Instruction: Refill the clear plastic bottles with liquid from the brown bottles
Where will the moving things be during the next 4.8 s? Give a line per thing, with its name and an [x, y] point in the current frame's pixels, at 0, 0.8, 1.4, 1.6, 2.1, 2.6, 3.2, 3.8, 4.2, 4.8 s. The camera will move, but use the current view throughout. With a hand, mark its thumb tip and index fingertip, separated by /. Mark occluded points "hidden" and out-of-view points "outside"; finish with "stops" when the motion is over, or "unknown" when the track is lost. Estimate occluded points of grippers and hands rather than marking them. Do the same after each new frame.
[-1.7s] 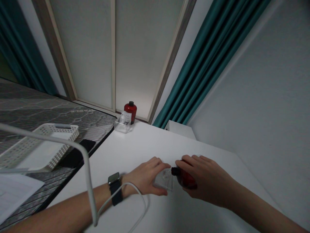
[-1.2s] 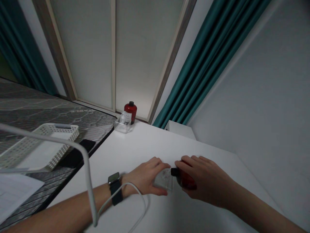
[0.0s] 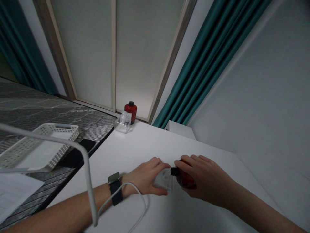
brown bottle: [191, 175] [191, 174] [191, 174] [191, 174] [192, 174] [193, 173] [194, 172] stops

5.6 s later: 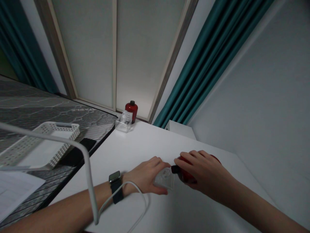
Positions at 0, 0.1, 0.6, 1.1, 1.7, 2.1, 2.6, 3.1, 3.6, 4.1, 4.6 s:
left hand: [165, 196]/[172, 168] [166, 197]/[172, 168] [166, 196]/[172, 168] [166, 197]/[171, 168] [159, 198]/[168, 164] [155, 197]/[159, 169] [155, 193]/[156, 171] stops

